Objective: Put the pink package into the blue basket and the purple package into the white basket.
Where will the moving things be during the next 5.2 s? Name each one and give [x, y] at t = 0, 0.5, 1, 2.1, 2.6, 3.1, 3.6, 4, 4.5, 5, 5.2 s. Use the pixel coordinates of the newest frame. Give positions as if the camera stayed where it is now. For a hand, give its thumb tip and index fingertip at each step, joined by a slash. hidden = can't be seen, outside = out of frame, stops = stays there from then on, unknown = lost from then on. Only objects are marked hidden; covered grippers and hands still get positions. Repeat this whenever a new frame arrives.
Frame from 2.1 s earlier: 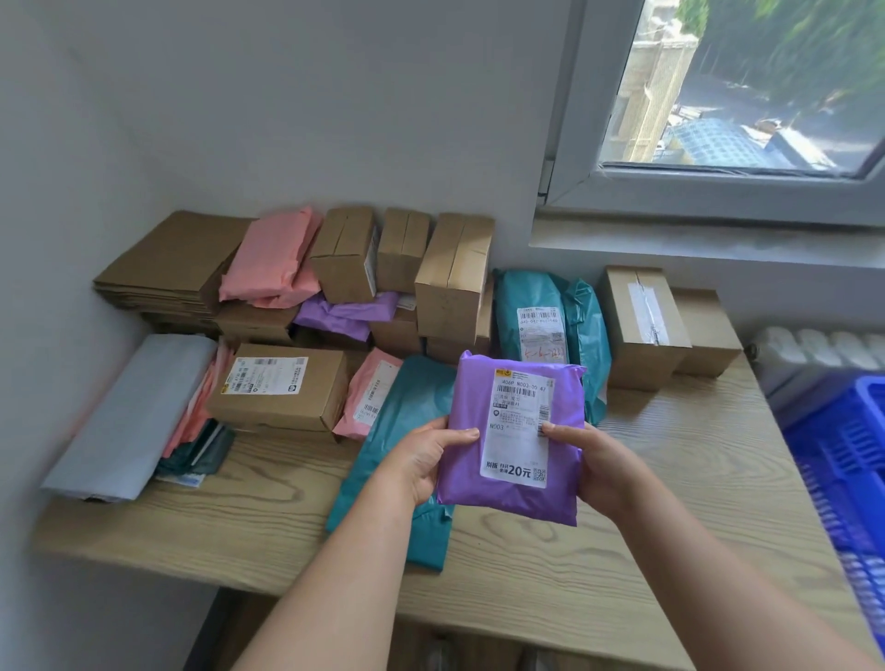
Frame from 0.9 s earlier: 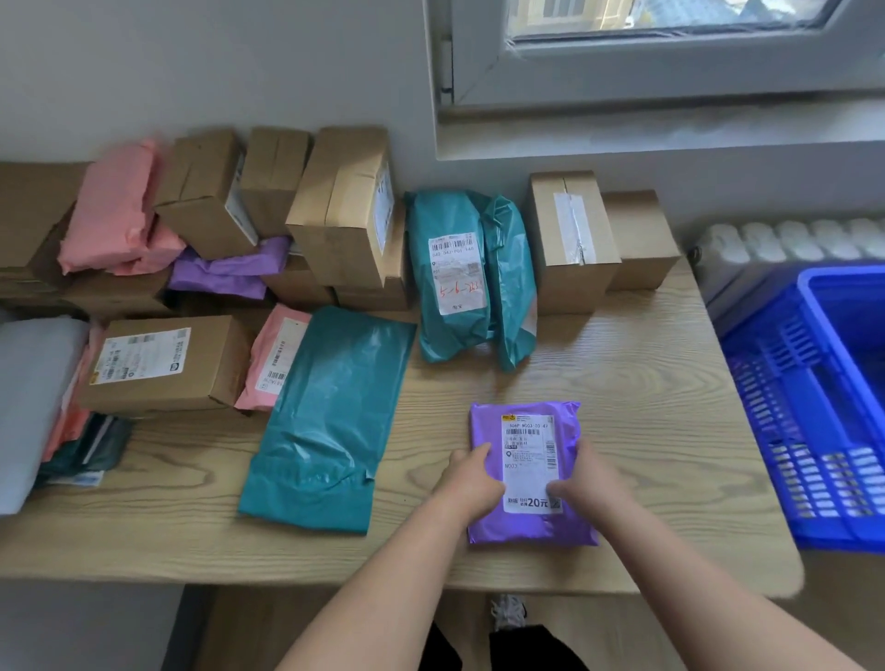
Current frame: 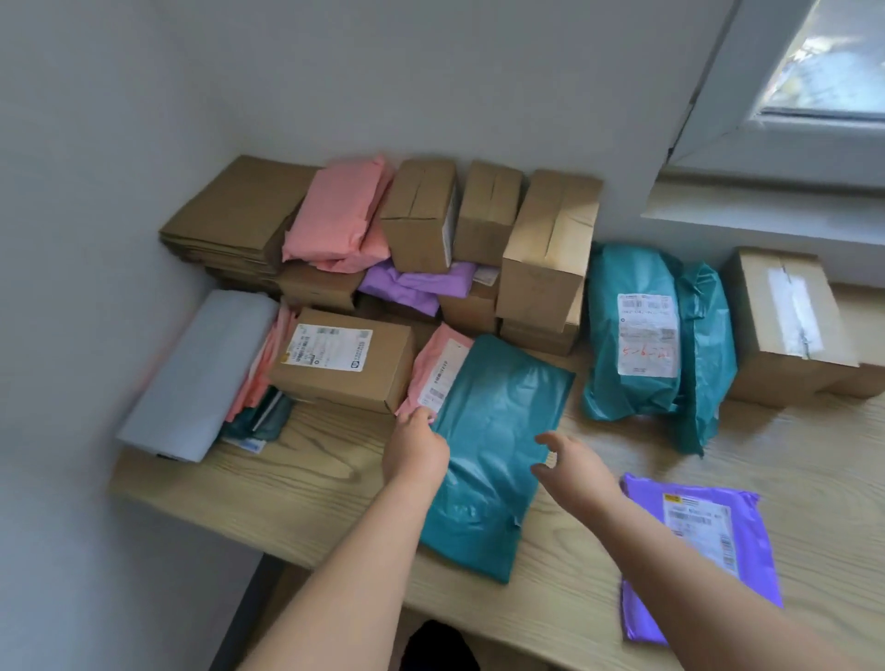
purple package: [702, 553] [702, 553] [702, 553] [702, 553] [702, 553] [702, 553] [702, 553] [726, 588] [764, 559] outside outside
small pink package: [437, 374] [444, 373] [456, 396] [553, 418] [571, 434] [576, 436] [623, 544] [653, 567] [632, 504] outside outside
long flat green package: [491, 450] [497, 453] [540, 473] [543, 449] stops
left hand: [426, 431]/[431, 410] [436, 418]/[422, 378] [451, 427]/[430, 415] [544, 404]/[515, 380] [572, 439]/[566, 429] [576, 438]/[567, 427] [624, 544]/[626, 537] [650, 566]/[657, 561] [629, 499]/[642, 488] outside outside
right hand: [537, 463]/[537, 433] [511, 480]/[504, 430] [538, 477]/[540, 451] [580, 434]/[573, 423] [593, 442]/[584, 426] [597, 443]/[589, 431] [740, 550]/[765, 546] [707, 602]/[711, 589] [769, 601]/[769, 570] outside outside

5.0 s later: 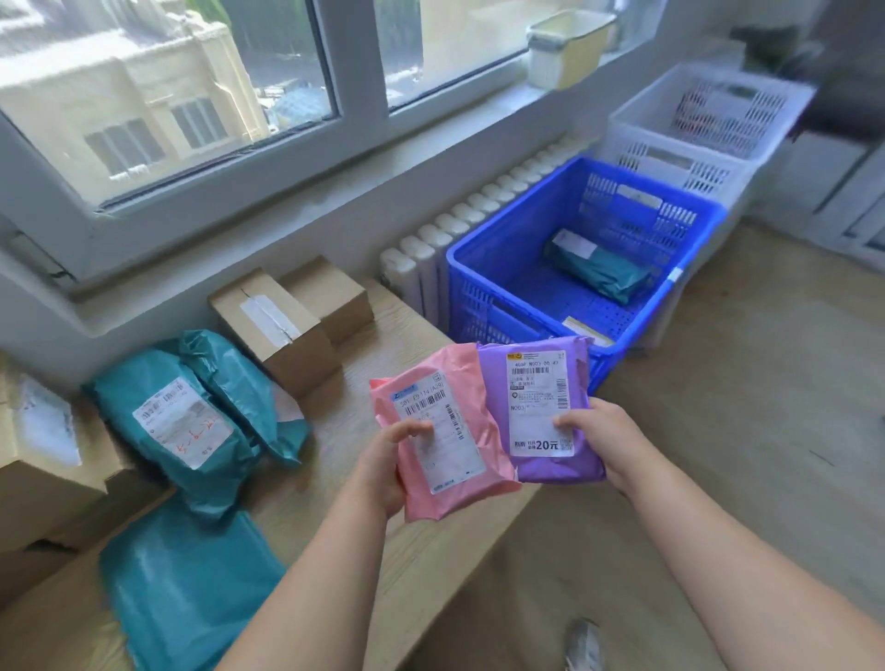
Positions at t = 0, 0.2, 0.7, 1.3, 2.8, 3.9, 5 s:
purple package: [541, 410] [637, 370] [728, 278] [686, 179] [526, 300] [545, 270] [749, 126]
small pink package: [442, 432] [519, 398] [612, 296] [571, 259] [488, 346] stops
left hand: [433, 436]/[441, 417] [532, 391]/[534, 377] [643, 271]/[638, 265] [597, 231]/[595, 228] [488, 330]/[468, 317] [517, 311]/[495, 304] [722, 144]/[713, 144]
right hand: [556, 429]/[545, 409] [652, 387]/[641, 368] [743, 292]/[729, 279] [698, 186]/[691, 178] [527, 305]/[521, 306] [549, 277]/[540, 278] [751, 140]/[740, 137]

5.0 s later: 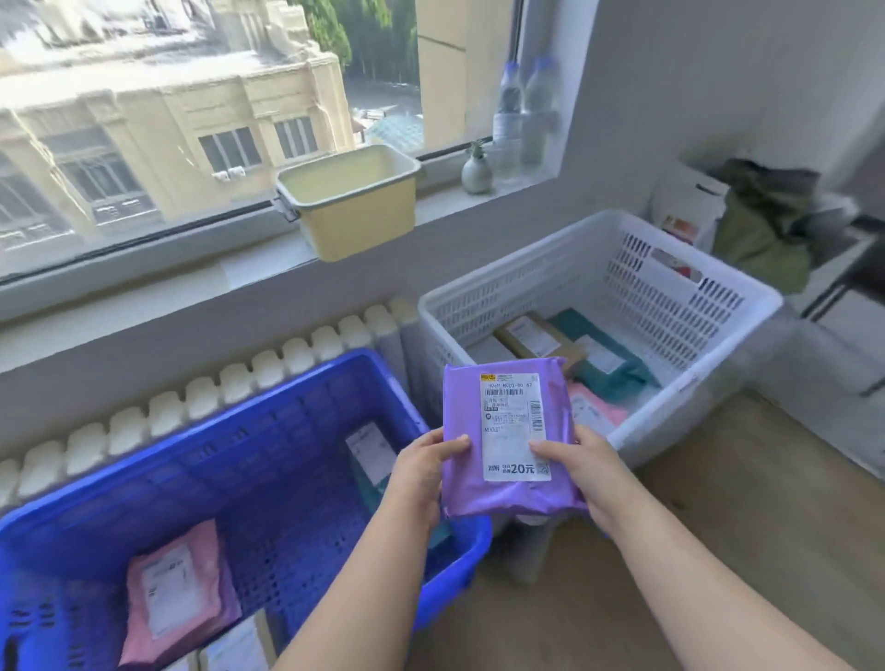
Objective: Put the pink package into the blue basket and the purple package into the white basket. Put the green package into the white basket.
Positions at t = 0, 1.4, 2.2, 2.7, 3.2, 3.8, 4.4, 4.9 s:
purple package: [509, 437] [600, 349] [584, 404] [580, 409] [585, 403] [626, 377] hidden hidden
left hand: [471, 448]/[469, 436] [566, 374]/[564, 375] [567, 430]/[562, 408] [572, 430]/[547, 403] [568, 421]/[550, 400] [519, 375]/[487, 352] outside unknown
right hand: [529, 451]/[529, 429] [620, 363]/[607, 361] [595, 404]/[589, 393] [600, 434]/[562, 395] [591, 417]/[569, 397] [531, 331]/[510, 328] [364, 647]/[309, 638] outside

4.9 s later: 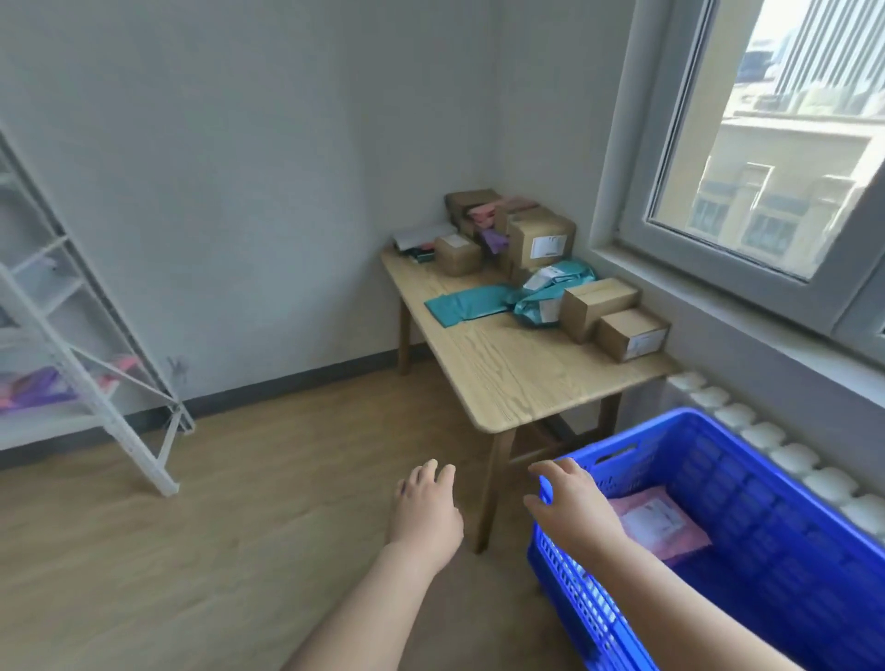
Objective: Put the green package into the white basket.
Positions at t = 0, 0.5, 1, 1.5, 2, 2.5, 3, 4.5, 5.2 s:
long flat green package: [470, 303] [470, 303] [470, 303] [470, 303] [470, 303] [468, 303] [453, 283] [459, 279] [481, 314]
left hand: [454, 498]/[452, 458] [413, 349]/[415, 327] [407, 295]/[415, 284] [437, 282]/[448, 276] [454, 291]/[468, 287] [448, 300]/[462, 301] [469, 259]/[467, 281] [455, 263]/[459, 265] [478, 296]/[487, 296]
right hand: [529, 494]/[529, 465] [458, 341]/[461, 329] [443, 294]/[450, 288] [470, 292]/[479, 290] [476, 298]/[491, 300] [463, 302]/[474, 308] [453, 279]/[459, 277] [461, 273]/[467, 277] [483, 312]/[492, 314]

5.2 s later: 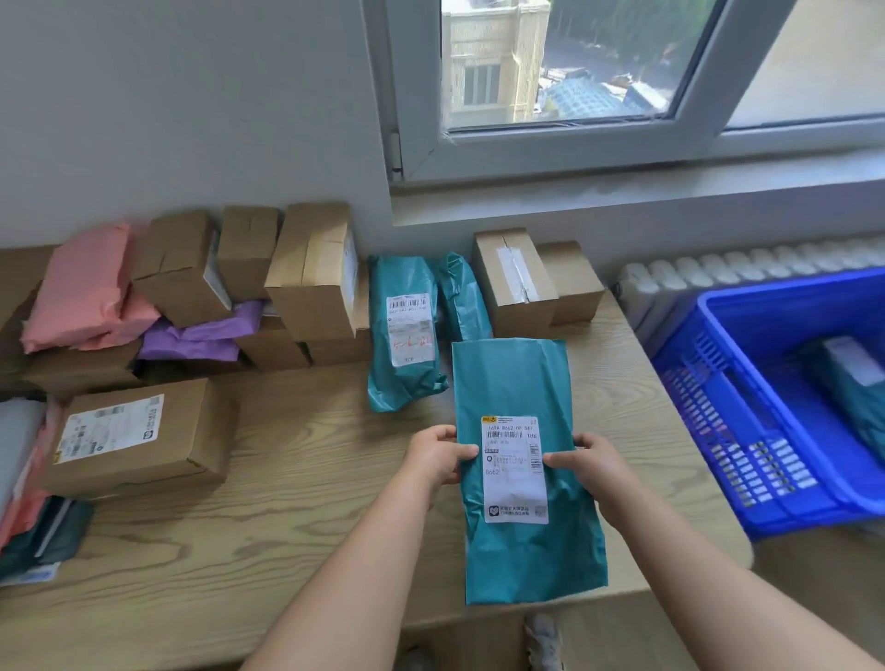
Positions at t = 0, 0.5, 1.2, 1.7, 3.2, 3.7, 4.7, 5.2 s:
long flat green package: [523, 468] [613, 425] outside outside outside outside outside outside
left hand: [475, 452]/[470, 434] [581, 412]/[575, 401] [879, 476]/outside outside outside outside outside outside
right hand: [543, 462]/[546, 445] [638, 422]/[634, 409] outside outside outside outside outside outside

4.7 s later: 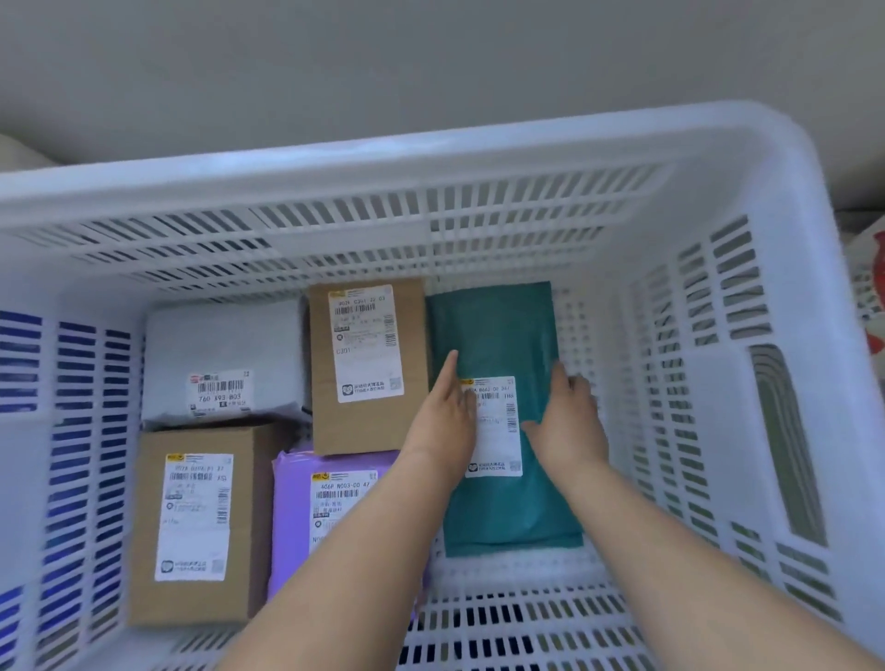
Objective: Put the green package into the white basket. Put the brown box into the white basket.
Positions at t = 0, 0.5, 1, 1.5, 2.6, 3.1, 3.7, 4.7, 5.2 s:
left hand: [464, 439]/[477, 384] [469, 445]/[469, 400] [352, 487]/[363, 404] outside unknown
right hand: [530, 420]/[554, 361] [521, 445]/[506, 365] [499, 451]/[501, 376] outside unknown

